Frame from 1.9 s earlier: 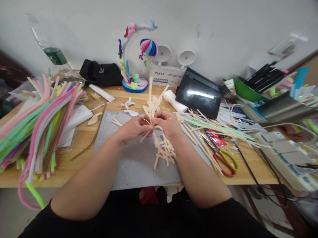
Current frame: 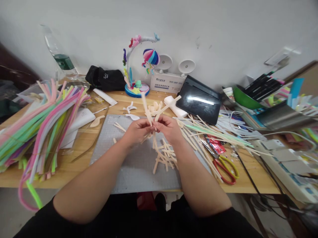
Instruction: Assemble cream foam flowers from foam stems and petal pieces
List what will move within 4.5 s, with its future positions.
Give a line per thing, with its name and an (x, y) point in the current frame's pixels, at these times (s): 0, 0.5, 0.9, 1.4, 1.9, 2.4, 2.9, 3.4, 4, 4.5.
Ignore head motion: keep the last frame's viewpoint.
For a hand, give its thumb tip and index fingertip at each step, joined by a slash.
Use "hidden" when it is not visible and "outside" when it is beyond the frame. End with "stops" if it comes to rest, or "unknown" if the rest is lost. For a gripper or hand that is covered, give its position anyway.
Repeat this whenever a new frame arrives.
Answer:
cream fuzzy stem bunch: (153, 124) (153, 126) (149, 126) (145, 123) (140, 122) (150, 126) (148, 123) (148, 123) (145, 124) (137, 120)
left hand: (157, 128)/(156, 129) (157, 129)/(157, 132) (152, 127)/(153, 128) (147, 119)/(146, 123) (142, 116)/(142, 123) (153, 125)/(153, 130) (151, 120)/(145, 119) (153, 124)/(152, 120) (149, 125)/(146, 125) (140, 115)/(138, 117)
right hand: (154, 124)/(154, 124) (153, 125)/(152, 113) (153, 125)/(150, 121) (160, 118)/(160, 117) (157, 121)/(155, 121) (152, 126)/(151, 127) (148, 125)/(150, 127) (151, 125)/(150, 126) (150, 125)/(148, 127) (148, 127)/(148, 130)

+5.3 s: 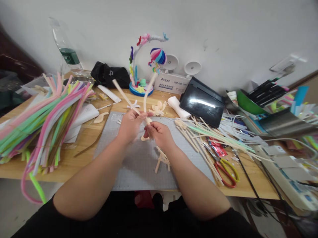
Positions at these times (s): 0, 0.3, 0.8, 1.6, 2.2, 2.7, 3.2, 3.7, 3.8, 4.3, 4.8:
cream fuzzy stem bunch: (145, 117) (152, 119) (146, 118) (155, 122) (155, 130) (157, 139) (158, 146) (158, 150) (158, 150) (161, 145) (180, 162)
left hand: (148, 114)/(148, 115) (155, 120)/(153, 122) (150, 116)/(147, 118) (156, 123)/(152, 126) (154, 133)/(151, 137) (156, 136)/(154, 141) (158, 146)/(157, 149) (158, 152)/(153, 155) (158, 150)/(154, 154) (160, 147)/(155, 148) (164, 166)/(168, 167)
right hand: (147, 126)/(144, 131) (151, 122)/(150, 130) (151, 126)/(150, 131) (160, 121)/(158, 120) (155, 132)/(154, 132) (163, 139)/(160, 140) (162, 149)/(159, 148) (162, 152)/(158, 154) (162, 153)/(158, 153) (165, 150)/(160, 150) (171, 174)/(169, 171)

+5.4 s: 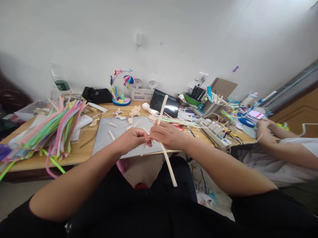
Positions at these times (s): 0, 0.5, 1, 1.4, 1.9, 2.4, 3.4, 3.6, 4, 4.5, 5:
cream fuzzy stem bunch: (155, 136) (145, 168) (144, 177) (150, 181) (148, 168) (151, 169) (147, 166) (148, 170) (146, 161) (142, 157) (150, 161)
left hand: (150, 140)/(150, 144) (140, 170)/(140, 172) (143, 178)/(142, 181) (152, 182)/(152, 187) (143, 169)/(145, 173) (153, 173)/(151, 176) (144, 167)/(143, 172) (147, 170)/(145, 176) (145, 164)/(145, 170) (142, 151)/(144, 155) (152, 163)/(154, 166)
right hand: (154, 138)/(151, 140) (142, 169)/(145, 171) (156, 181)/(151, 188) (155, 184)/(153, 184) (149, 164)/(152, 169) (155, 173)/(155, 175) (148, 163)/(148, 166) (151, 169)/(149, 171) (147, 162)/(151, 166) (144, 167)/(144, 171) (151, 156)/(150, 158)

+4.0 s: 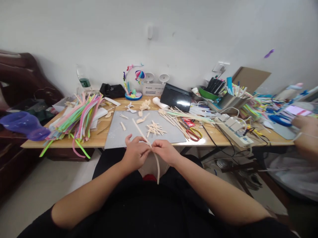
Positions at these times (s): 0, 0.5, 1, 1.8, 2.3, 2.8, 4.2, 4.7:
left hand: (149, 150)/(150, 156) (147, 138)/(149, 142) (156, 149)/(157, 153) (154, 152)/(152, 152) (156, 153)/(151, 155) (154, 157)/(153, 148) (153, 152)/(152, 151) (153, 152)/(154, 151)
right hand: (152, 149)/(155, 152) (149, 153)/(149, 157) (155, 144)/(155, 145) (155, 148)/(156, 149) (155, 147)/(156, 148) (157, 146)/(158, 148) (155, 148)/(157, 149) (154, 148)/(157, 150)

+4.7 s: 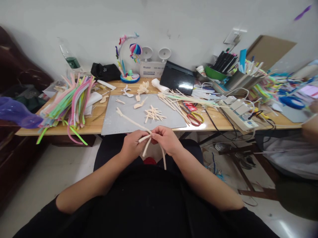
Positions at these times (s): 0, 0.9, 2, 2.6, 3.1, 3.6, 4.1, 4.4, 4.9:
cream fuzzy stem bunch: (150, 136) (151, 136) (147, 139) (147, 140) (146, 137) (145, 136) (144, 136) (144, 138) (147, 142)
left hand: (149, 138)/(150, 137) (142, 133)/(146, 138) (149, 139)/(149, 142) (149, 141)/(146, 145) (148, 138)/(147, 141) (147, 136)/(146, 141) (144, 138)/(144, 143) (146, 141)/(146, 146) (147, 143)/(146, 150)
right hand: (150, 134)/(153, 136) (153, 136)/(153, 138) (148, 138)/(149, 138) (149, 138)/(149, 139) (146, 136)/(147, 137) (145, 134)/(147, 135) (148, 135)/(145, 134) (147, 140)/(145, 137) (149, 142)/(147, 144)

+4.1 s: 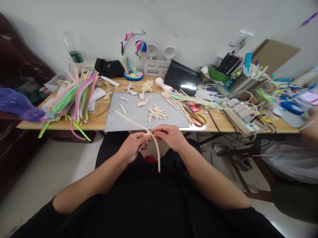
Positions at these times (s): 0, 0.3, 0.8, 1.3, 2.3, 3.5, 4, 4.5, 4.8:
cream fuzzy stem bunch: (150, 134) (150, 136) (154, 140) (153, 136) (148, 128) (146, 131) (143, 134) (151, 133) (153, 135)
left hand: (150, 136)/(150, 141) (152, 139)/(152, 144) (154, 141)/(152, 148) (151, 140)/(151, 142) (147, 129)/(148, 134) (149, 137)/(149, 140) (152, 140)/(149, 144) (140, 131)/(141, 128) (153, 131)/(151, 136)
right hand: (154, 133)/(151, 132) (154, 138)/(151, 135) (156, 140)/(153, 141) (153, 137)/(155, 139) (150, 126)/(151, 130) (148, 131)/(150, 134) (147, 135)/(143, 135) (155, 128)/(152, 131) (154, 128)/(151, 130)

